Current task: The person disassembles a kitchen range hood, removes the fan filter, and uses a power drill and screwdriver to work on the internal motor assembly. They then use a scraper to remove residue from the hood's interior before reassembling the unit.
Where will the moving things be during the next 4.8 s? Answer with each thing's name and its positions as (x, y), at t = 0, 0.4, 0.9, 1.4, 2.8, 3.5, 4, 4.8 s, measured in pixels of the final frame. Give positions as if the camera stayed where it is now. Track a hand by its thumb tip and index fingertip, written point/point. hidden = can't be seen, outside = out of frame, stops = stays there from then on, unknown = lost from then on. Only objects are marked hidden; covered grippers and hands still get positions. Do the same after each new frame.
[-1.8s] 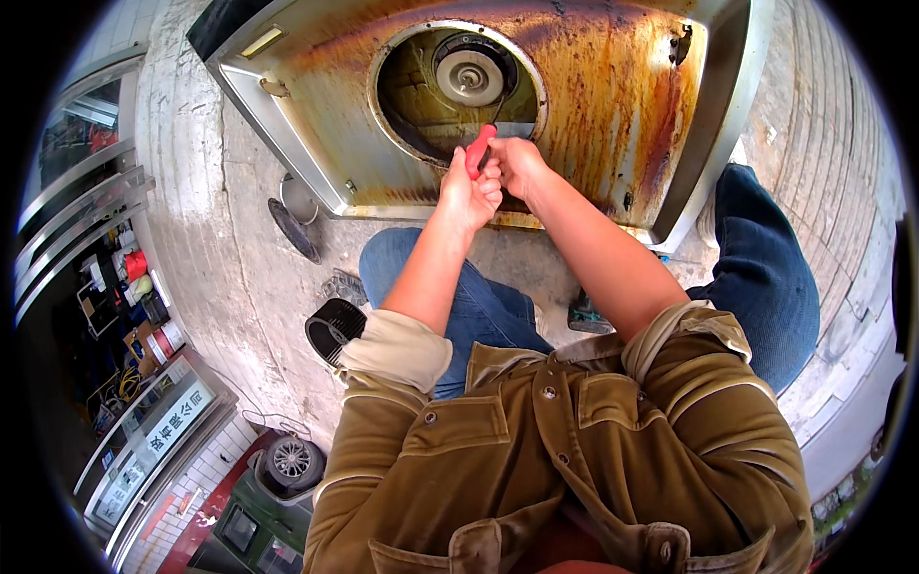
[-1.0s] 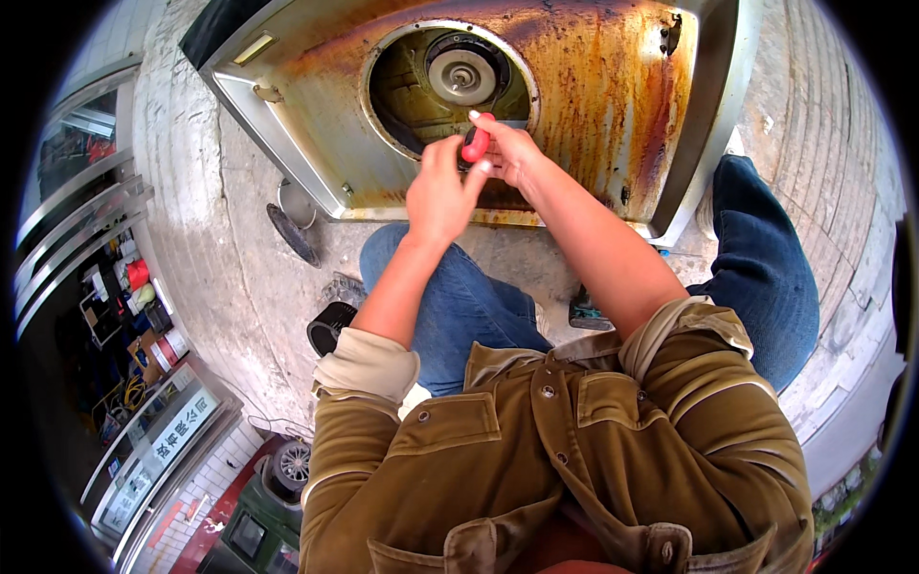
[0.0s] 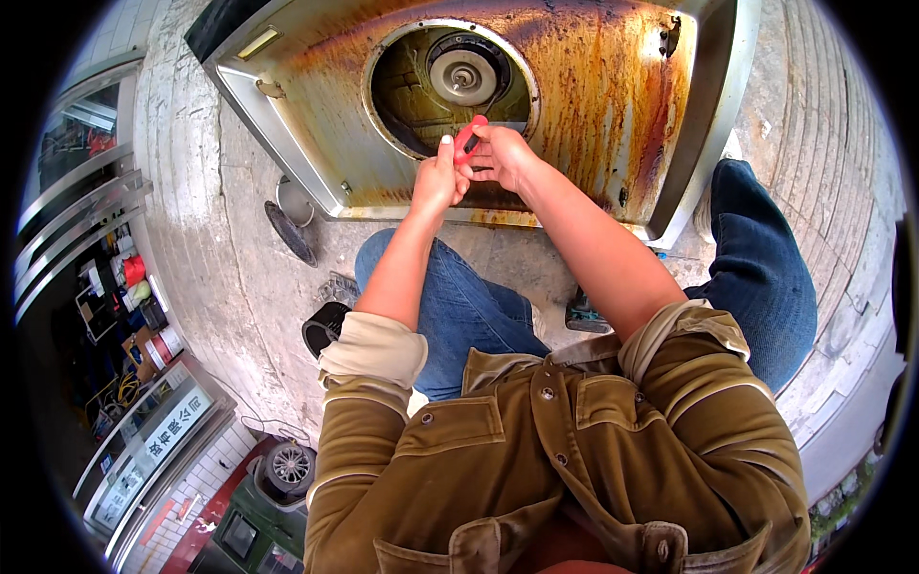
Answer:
red-handled screwdriver: (470, 138) (476, 152) (530, 153) (777, 173) (767, 122) (751, 99) (735, 88) (756, 116)
left hand: (449, 138)/(462, 170) (471, 148)/(455, 154) (479, 112)/(484, 103) (515, 92)/(514, 85) (445, 68)/(449, 72) (466, 40)/(463, 43) (440, 93)/(449, 92) (455, 109)/(458, 114)
right hand: (475, 121)/(463, 142) (476, 128)/(470, 149) (520, 151)/(535, 173) (802, 196)/(759, 186) (800, 139)/(747, 131) (788, 126)/(739, 122) (768, 105)/(723, 104) (792, 140)/(740, 132)

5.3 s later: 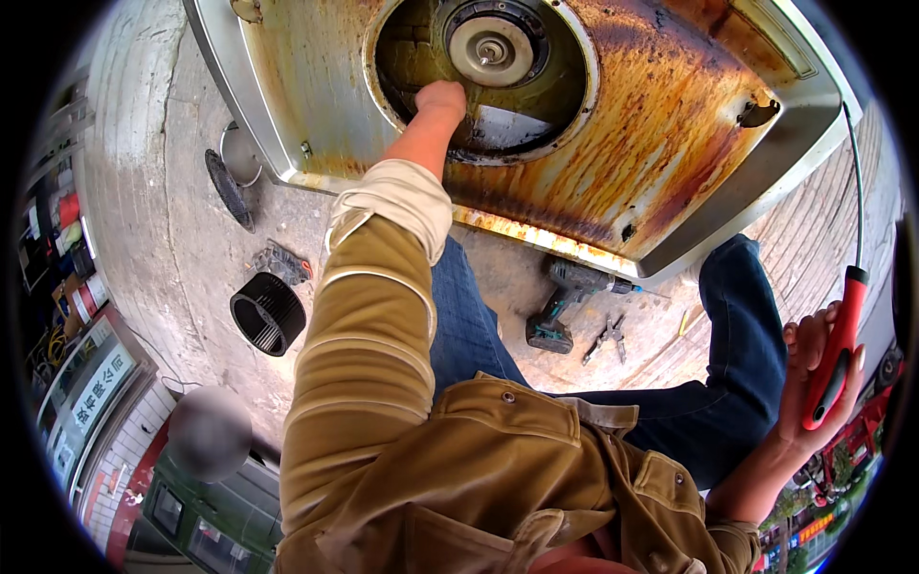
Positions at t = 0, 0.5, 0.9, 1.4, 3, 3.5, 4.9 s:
red-handled screwdriver: (852, 301) (849, 250) (855, 191) (863, 190) hidden hidden (685, 395)
left hand: (450, 102)/(451, 100) (423, 135)/(422, 135) (215, 173)/(217, 169) (294, 226)/(302, 226) (322, 249)/(307, 234) (533, 329)/(564, 315) (424, 533)/(408, 524)
right hand: (862, 345)/(831, 304) (864, 295)/(833, 257) (868, 226)/(839, 183) (874, 186)/(853, 162) (758, 210)/(754, 228) (763, 372)/(771, 339) (776, 463)/(788, 432)

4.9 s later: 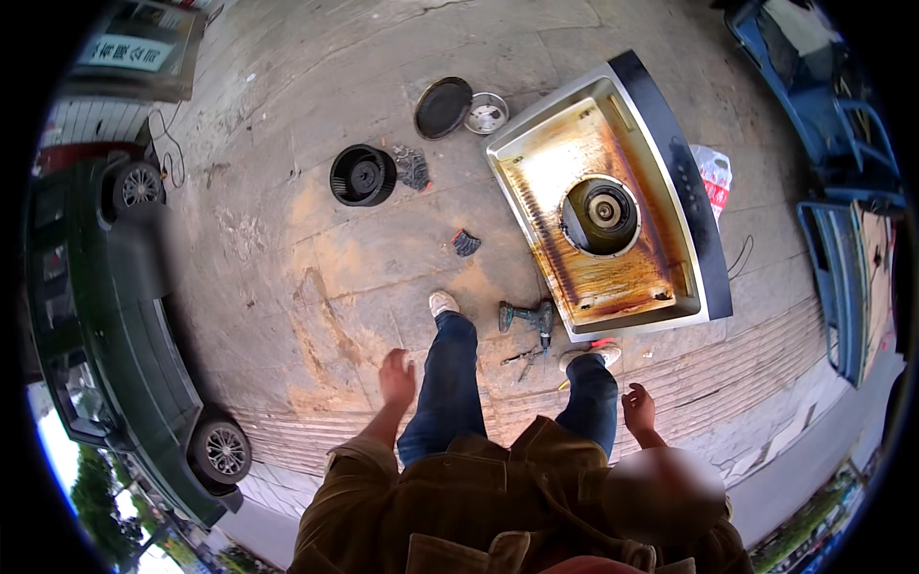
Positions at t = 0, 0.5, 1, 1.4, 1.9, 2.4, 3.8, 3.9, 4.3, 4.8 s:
left hand: (412, 366)/(405, 354) (334, 433)/(332, 432) (269, 288)/(270, 287) (242, 262)/(248, 270) (201, 68)/(204, 71) (209, 19)/(210, 24) outside outside unknown
right hand: (624, 395)/(630, 384) (576, 344)/(578, 338) (585, 188)/(588, 197) outside outside outside unknown

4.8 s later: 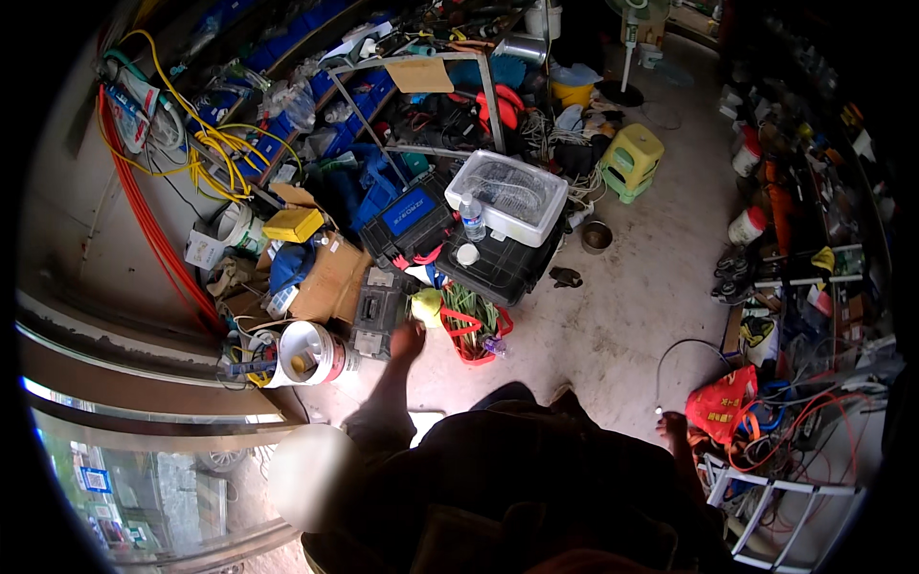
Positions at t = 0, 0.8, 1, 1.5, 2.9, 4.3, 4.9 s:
wide putty knife with wooden handle: hidden hidden hidden hidden hidden (497, 545) (382, 501)
long bent scraper with black and yellow handle: hidden hidden hidden hidden (436, 13) (462, 568) outside
left hand: (420, 326)/(416, 328) (397, 47)/(385, 43) (407, 45)/(393, 37) (401, 36)/(390, 27) (444, 21)/(429, 16) outside outside
right hand: (662, 413)/(660, 414) (681, 322)/(679, 327) (683, 313)/(682, 318) (678, 305)/(676, 311) (670, 320)/(667, 325) (486, 532)/(472, 545) (388, 503)/(393, 497)

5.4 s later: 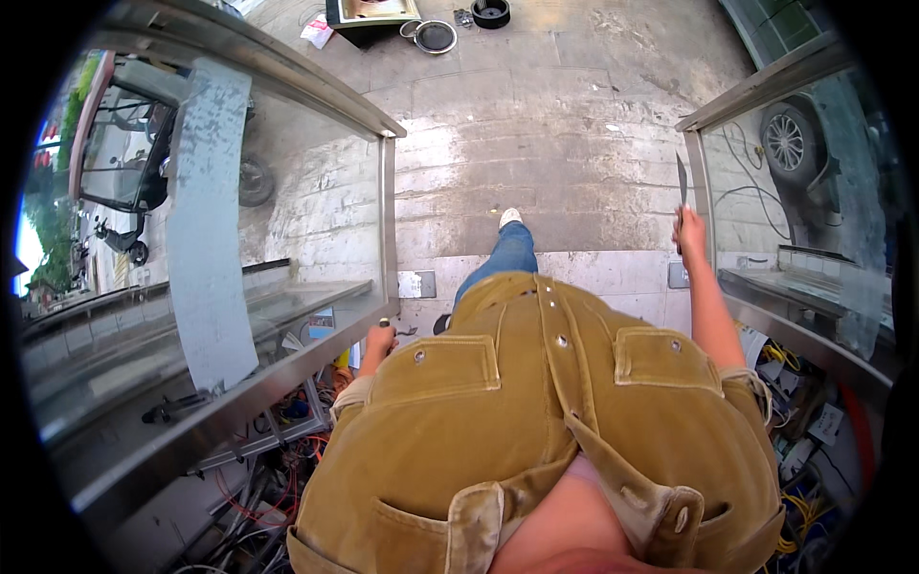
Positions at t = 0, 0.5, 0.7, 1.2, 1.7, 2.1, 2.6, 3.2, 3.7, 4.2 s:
wide putty knife with wooden handle: (682, 198) (601, 38) (609, 17) outside outside outside outside outside outside outside
long bent scraper with black and yellow handle: (393, 330) (422, 136) (433, 132) (445, 87) (462, 9) outside outside outside outside (447, 10)
left hand: (392, 328)/(391, 335) (413, 146)/(410, 155) (429, 138)/(422, 147) (446, 88)/(442, 97) (464, 9)/(460, 16) outside outside outside outside (459, 3)/(459, 7)
right hand: (681, 207)/(676, 221) (609, 50)/(603, 48) (616, 30)/(611, 29) outside outside outside outside outside outside outside

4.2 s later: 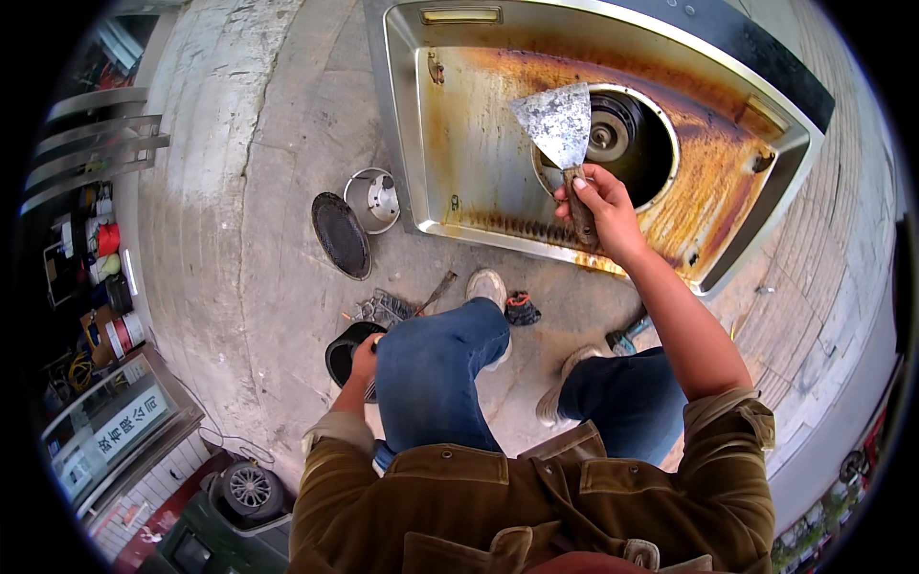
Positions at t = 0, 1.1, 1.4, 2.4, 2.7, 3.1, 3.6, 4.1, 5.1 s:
wide putty knife with wooden handle: (566, 151) outside outside outside outside outside outside outside outside
long bent scraper with black and yellow handle: (422, 307) (391, 105) (393, 110) (385, 105) (372, 85) (379, 98) (417, 126) (381, 104) (372, 260)
left hand: (388, 344)/(383, 335) (372, 154)/(365, 142) (370, 154)/(364, 142) (360, 146)/(354, 130) (339, 125)/(333, 111) (353, 137)/(343, 131) (411, 176)/(401, 168) (360, 140)/(351, 130) (383, 305)/(372, 301)
right hand: (577, 180)/(568, 178) outside outside outside outside outside outside outside outside

